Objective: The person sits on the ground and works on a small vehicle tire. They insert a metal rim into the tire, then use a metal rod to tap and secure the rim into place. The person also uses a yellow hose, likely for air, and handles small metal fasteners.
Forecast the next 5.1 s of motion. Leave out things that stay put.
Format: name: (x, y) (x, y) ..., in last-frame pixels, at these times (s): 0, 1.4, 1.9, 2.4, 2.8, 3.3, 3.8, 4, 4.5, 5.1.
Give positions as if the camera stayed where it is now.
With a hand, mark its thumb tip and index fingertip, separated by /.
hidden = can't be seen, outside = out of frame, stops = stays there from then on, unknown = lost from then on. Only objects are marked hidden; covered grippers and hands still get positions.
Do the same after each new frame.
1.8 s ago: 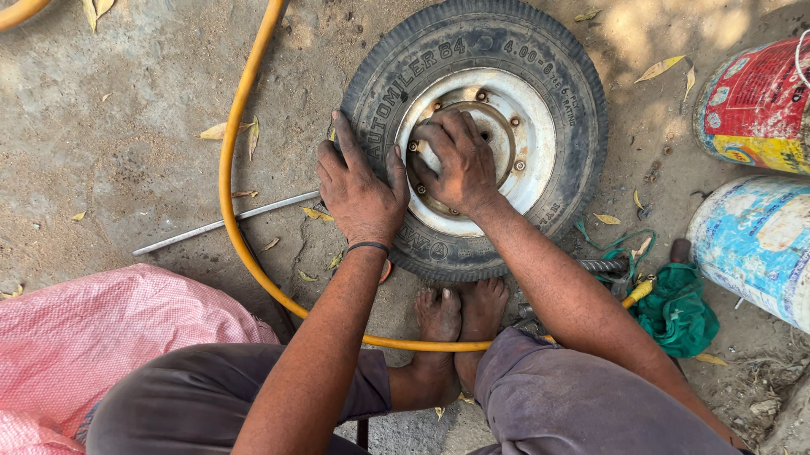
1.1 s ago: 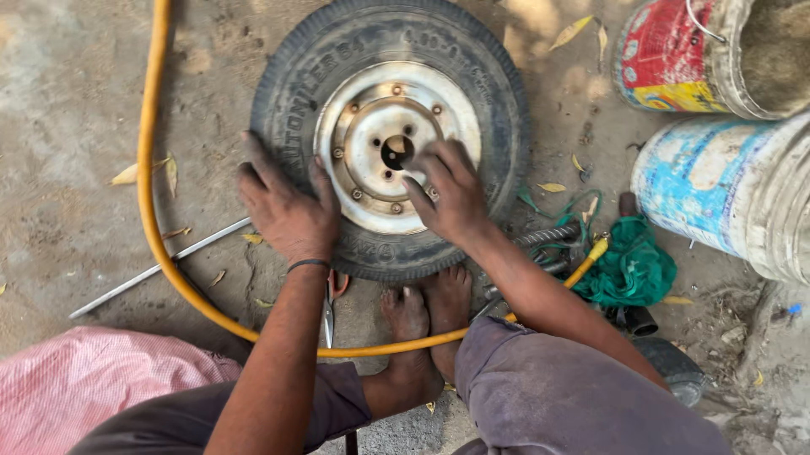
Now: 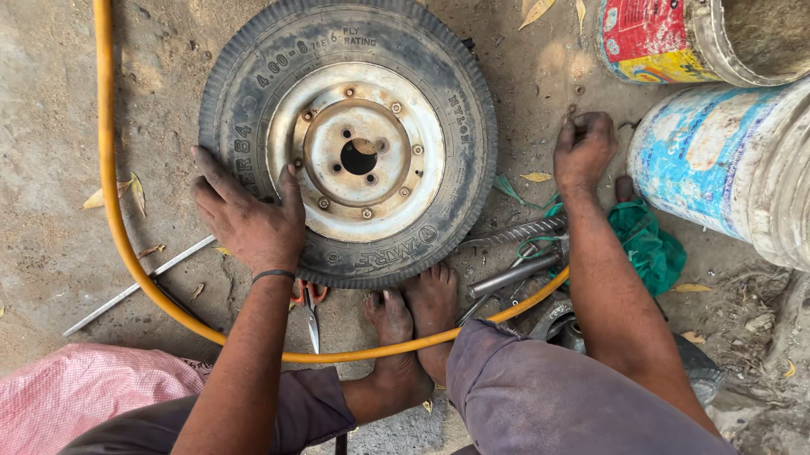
right hand: (565, 112)/(578, 110) (601, 110)/(605, 103) (584, 133)/(591, 125) (338, 144)/(336, 134) (309, 158)/(304, 149) (333, 150)/(325, 141) (314, 156)/(316, 144) (308, 160)/(313, 154) (301, 155)/(300, 149) (312, 167)/(303, 151)

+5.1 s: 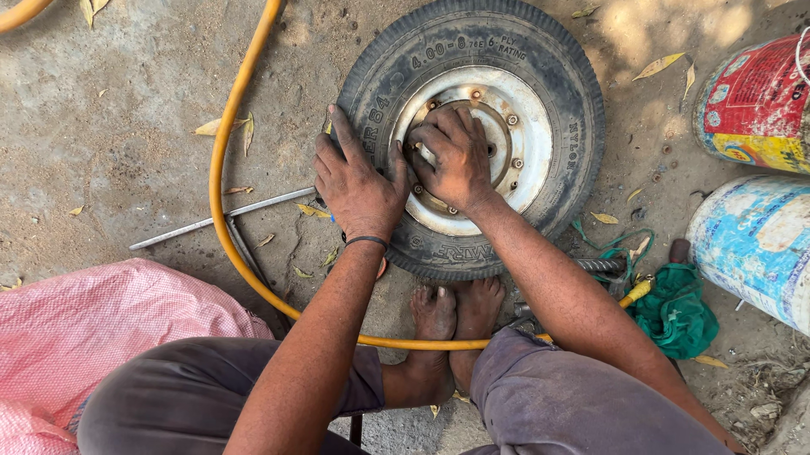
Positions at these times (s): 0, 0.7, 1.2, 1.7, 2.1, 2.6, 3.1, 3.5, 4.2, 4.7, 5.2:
left hand: (398, 148)/(328, 107) (398, 149)/(328, 108) (397, 149)/(329, 109) (395, 151)/(327, 110) (389, 155)/(326, 112) (383, 155)/(322, 113) (384, 155)/(323, 112) (387, 152)/(323, 111) (399, 151)/(329, 111) (398, 153)/(328, 111) (420, 108)/(367, 21)
right hand: (412, 154)/(414, 138) (413, 153)/(417, 138) (415, 152)/(420, 143) (484, 144)/(502, 134) (658, 168)/(673, 174) (679, 169)/(694, 159) (666, 168)/(678, 164) (702, 166)/(709, 166) (439, 107)/(446, 108) (462, 138)/(471, 131) (478, 230)/(491, 234)

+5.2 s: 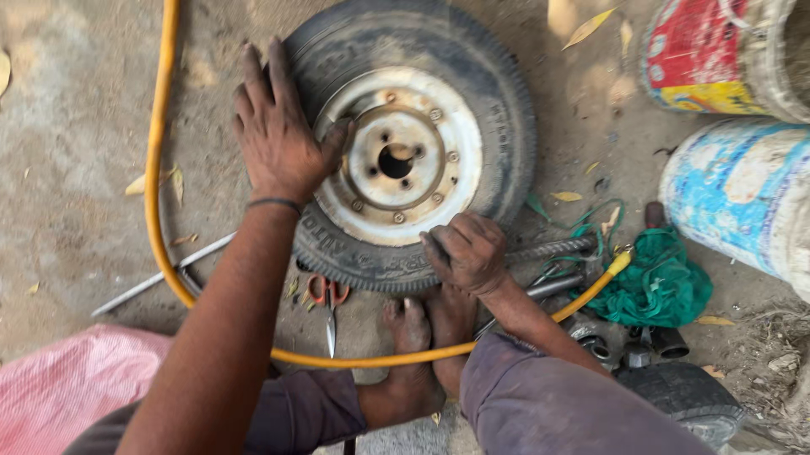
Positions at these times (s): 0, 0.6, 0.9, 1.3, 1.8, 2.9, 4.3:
small tire with white metal rim: (395, 153) (405, 152) stops
left hand: (343, 119)/(257, 46) (325, 159)/(247, 145) (329, 154)/(247, 139) (332, 155)/(250, 139) (333, 155)/(251, 139) (335, 156)/(252, 141) (327, 161)/(246, 144)
right hand: (427, 232)/(440, 234) (441, 143)/(438, 134) (369, 163)/(370, 148) (355, 169)/(355, 157) (365, 177)/(355, 154) (357, 176)/(354, 156) (618, 115)/(631, 115)

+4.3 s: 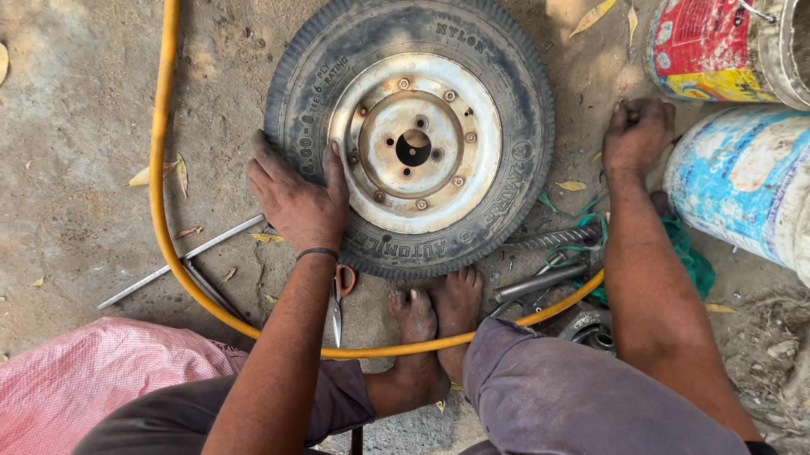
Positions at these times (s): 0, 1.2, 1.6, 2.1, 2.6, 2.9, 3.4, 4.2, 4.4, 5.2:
yellow air hose: (161, 230) (161, 230) (161, 230) (161, 230) (161, 230) (161, 230) (161, 230) (161, 230) (161, 230) (190, 280)
left hand: (332, 150)/(250, 133) (333, 146)/(253, 130) (340, 147)/(258, 131) (346, 147)/(261, 131) (344, 148)/(259, 132) (344, 148)/(259, 131) (343, 148)/(259, 131) (338, 148)/(258, 132) (336, 145)/(256, 131) (193, 239)/(187, 255)
right hand: (623, 103)/(635, 102) (514, 86)/(515, 92) (377, 109)/(387, 106) (380, 105)/(384, 99) (370, 119)/(382, 107) (369, 120)/(384, 106) (370, 121)/(386, 107) (441, 161)/(449, 158) (441, 158)/(449, 155) (477, 197)/(486, 201)

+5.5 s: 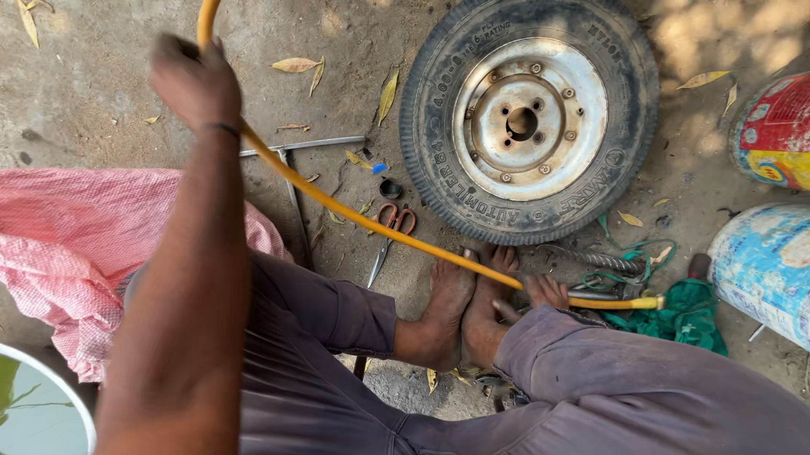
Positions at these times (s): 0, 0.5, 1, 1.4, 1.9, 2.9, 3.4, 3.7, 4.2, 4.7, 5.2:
yellow air hose: (240, 124) (255, 165) (274, 181) (334, 197) (29, 32) (130, 99) stops
metal T-handle socket wrench: (283, 150) (283, 150) (283, 150) (283, 150) (283, 150) (278, 131) (236, 112) (460, 231) (550, 161) (556, 111) (664, 224)
left hand: (201, 44)/(198, 55) (295, 123)/(279, 121) (351, 149)/(337, 139) (404, 212)/(415, 201) (153, 13)/(139, 16) (281, 139)/(271, 138) (195, 14)/(247, 44) (414, 72)/(420, 83) (477, 36)/(485, 49) (483, 4)/(493, 29) (586, 127)/(590, 94)
right hand: (519, 251)/(527, 253) (500, 252)/(509, 247) (504, 252)/(512, 242) (535, 242)/(543, 227) (586, 224)/(600, 217) (652, 265)/(661, 261) unknown

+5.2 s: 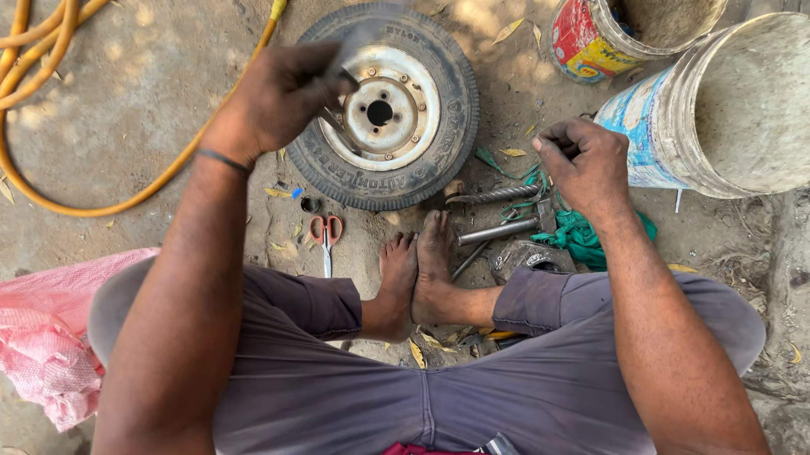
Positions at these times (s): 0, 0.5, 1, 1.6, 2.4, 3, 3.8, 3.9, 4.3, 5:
metal T-handle socket wrench: (323, 88) (322, 96) (343, 128) (321, 112) (335, 76) (332, 97) (309, 128) (315, 109) (301, 106) (346, 148)
left hand: (341, 78)/(339, 59) (353, 77)/(325, 39) (392, 109)/(368, 92) (364, 91)/(340, 84) (353, 95)/(366, 36) (366, 89)/(280, 19) (365, 115)/(334, 92) (373, 115)/(336, 96) (368, 111)/(336, 94) (347, 177)/(328, 141)
right hand: (540, 143)/(549, 140) (534, 150)/(543, 144) (528, 156)/(537, 149) (524, 163)/(532, 156) (523, 168)/(531, 160) (520, 168)/(528, 162) (519, 172)/(527, 163) (518, 172)/(527, 162) (519, 170)/(529, 161) (494, 160)/(515, 147)

